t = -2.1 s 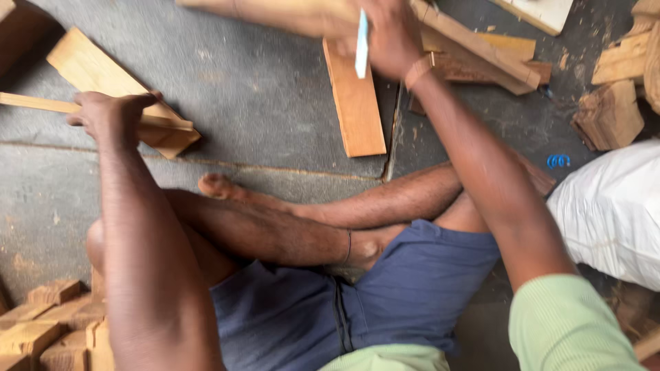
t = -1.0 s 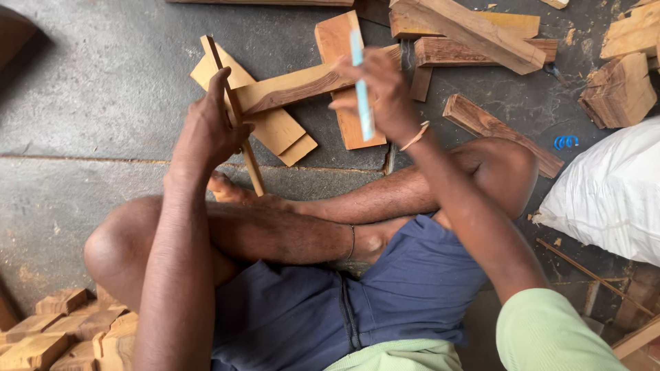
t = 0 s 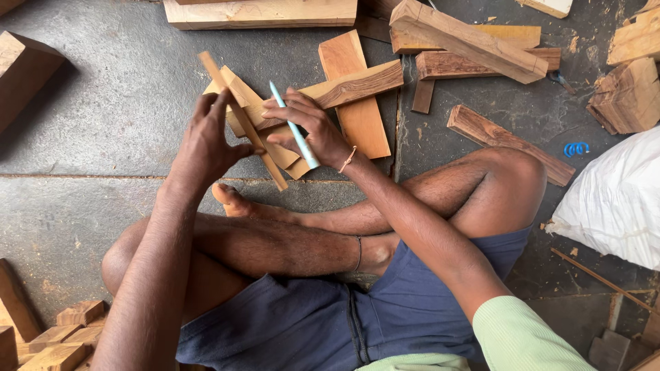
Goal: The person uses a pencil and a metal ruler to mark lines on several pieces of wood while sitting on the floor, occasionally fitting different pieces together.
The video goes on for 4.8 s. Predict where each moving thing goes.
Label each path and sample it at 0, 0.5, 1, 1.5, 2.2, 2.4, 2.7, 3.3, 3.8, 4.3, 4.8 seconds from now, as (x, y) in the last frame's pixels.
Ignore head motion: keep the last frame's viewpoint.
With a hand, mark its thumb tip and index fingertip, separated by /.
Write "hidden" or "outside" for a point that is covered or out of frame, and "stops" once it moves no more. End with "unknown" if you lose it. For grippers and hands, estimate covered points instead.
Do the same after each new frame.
light blue pen: (293, 125) (302, 118) (292, 123) (287, 114) (284, 116) (283, 116) (282, 117) (279, 119) (294, 153) (279, 120) (333, 111)
left hand: (258, 155)/(227, 91) (256, 159)/(242, 90) (257, 161)/(241, 91) (263, 156)/(239, 88) (261, 157)/(242, 90) (261, 158)/(242, 89) (260, 159)/(243, 90) (259, 158)/(242, 90) (258, 158)/(240, 89) (259, 156)/(242, 89) (250, 143)/(231, 85)
right hand: (270, 144)/(268, 115) (284, 112)/(273, 108) (272, 122)/(266, 111) (264, 117)/(261, 108) (263, 117)/(258, 107) (262, 118)/(258, 107) (261, 119)/(258, 108) (259, 119)/(255, 107) (279, 156)/(282, 160) (259, 119)/(255, 106) (312, 112)/(297, 103)

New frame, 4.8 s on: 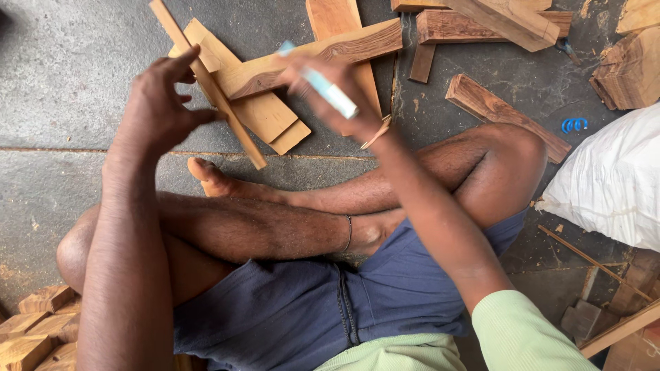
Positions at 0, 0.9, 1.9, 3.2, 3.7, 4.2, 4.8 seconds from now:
light blue pen: (319, 80) (365, 67) (398, 77) (374, 70) (373, 70) (372, 70) (386, 98)
thin wooden ruler strip: (208, 83) (319, 73) (339, 69) stops
two-tone tapered wood piece: (305, 60) (263, 81) (269, 78) (255, 79) stops
left hand: (225, 117)/(197, 47) (318, 66)/(316, 37) (327, 125)/(344, 56) (340, 129)/(335, 38) stops
right hand: (294, 81)/(277, 70) (346, 83)/(343, 47) (376, 79)/(373, 60) (350, 62)/(349, 49) (350, 60)/(348, 48) (349, 61)/(347, 49) (362, 90)/(359, 83)

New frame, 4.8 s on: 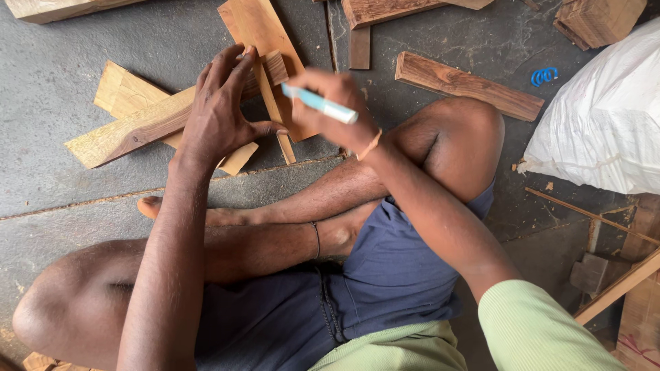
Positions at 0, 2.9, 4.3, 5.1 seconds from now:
light blue pen: (319, 103) (219, 34) (224, 132) (227, 122)
thin wooden ruler strip: (263, 80) outside (164, 151) (170, 151)
reddish-brown tapered wood piece: hidden (143, 51) (230, 77) (225, 77)
left hand: (285, 143)/(251, 52) outside (193, 193)/(147, 131) (217, 183)/(155, 137)
right hand: (292, 99)/(286, 92) (222, 31)/(192, 10) (212, 163)/(207, 140) (200, 138)/(186, 139)

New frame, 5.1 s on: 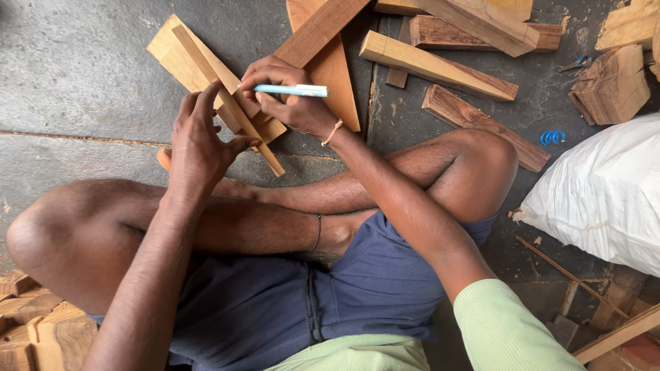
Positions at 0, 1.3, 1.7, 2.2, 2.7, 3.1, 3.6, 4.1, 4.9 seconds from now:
light blue pen: (288, 90) (282, 87) (282, 86) (272, 87) (269, 89) (267, 92) (268, 90) (270, 87) (267, 92)
right hand: (259, 98)/(245, 95) (254, 99)/(248, 94) (255, 98)/(247, 92) (247, 98)/(241, 91) stops

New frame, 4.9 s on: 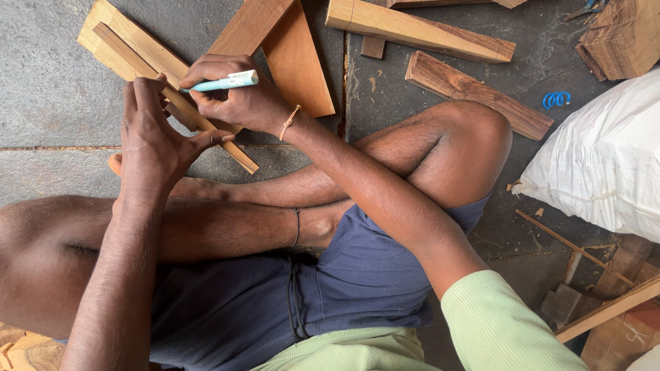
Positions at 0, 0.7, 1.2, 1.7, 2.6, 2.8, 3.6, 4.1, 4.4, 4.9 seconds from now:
light blue pen: (220, 83) (225, 81) (255, 96) (274, 86) (308, 70) (306, 62) (303, 59) (352, 40) (326, 64) (315, 71)
thin wooden ruler strip: (176, 98) (177, 99) (172, 99) (92, 76) (248, 59) (246, 56) (273, 73) (273, 70) stops
reddish-brown tapered wood piece: (239, 37) (239, 37) (239, 37) (209, 57) (168, 83) (177, 87) (179, 86) stops
left hand: (230, 137)/(166, 80) (232, 137)/(165, 80) (228, 138)/(155, 76) (101, 85)/(71, 49) (268, 102)/(236, 18) (278, 99)/(230, 13) (290, 123)/(259, 28) (290, 121)/(260, 24) stops
right hand: (194, 93)/(188, 90) (201, 94)/(191, 88) (243, 122)/(235, 114) unknown

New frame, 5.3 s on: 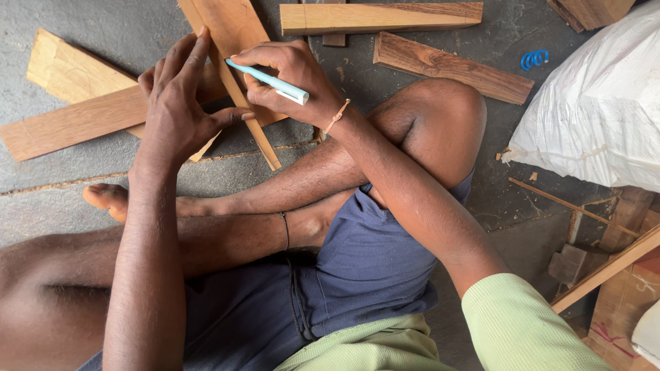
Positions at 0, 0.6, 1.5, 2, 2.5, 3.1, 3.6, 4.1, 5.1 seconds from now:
light blue pen: (266, 79) (293, 125) (265, 66) (194, 72) (494, 11) outside (153, 90) (249, 52) (210, 106)
thin wooden ruler strip: (229, 80) (230, 83) (200, 74) (87, 86) outside outside outside outside (131, 129)
reddish-brown tapered wood piece: (128, 107) (128, 107) (116, 116) (141, 117) (408, 14) (447, 66) stops
light tan wood piece: hidden hidden hidden hidden outside outside (123, 110) (226, 60) (204, 74)
left hand: (255, 127)/(204, 34) (254, 128)/(205, 32) (200, 93)/(148, 10) (92, 95)/outside outside outside outside outside (158, 153)/(82, 92)
right hand: (252, 84)/(237, 58) (273, 112)/(265, 108) (240, 80)/(221, 49) (206, 100)/(157, 66) (448, 45)/(461, 4) outside (159, 119)/(103, 85) (241, 86)/(213, 58) (184, 128)/(157, 102)

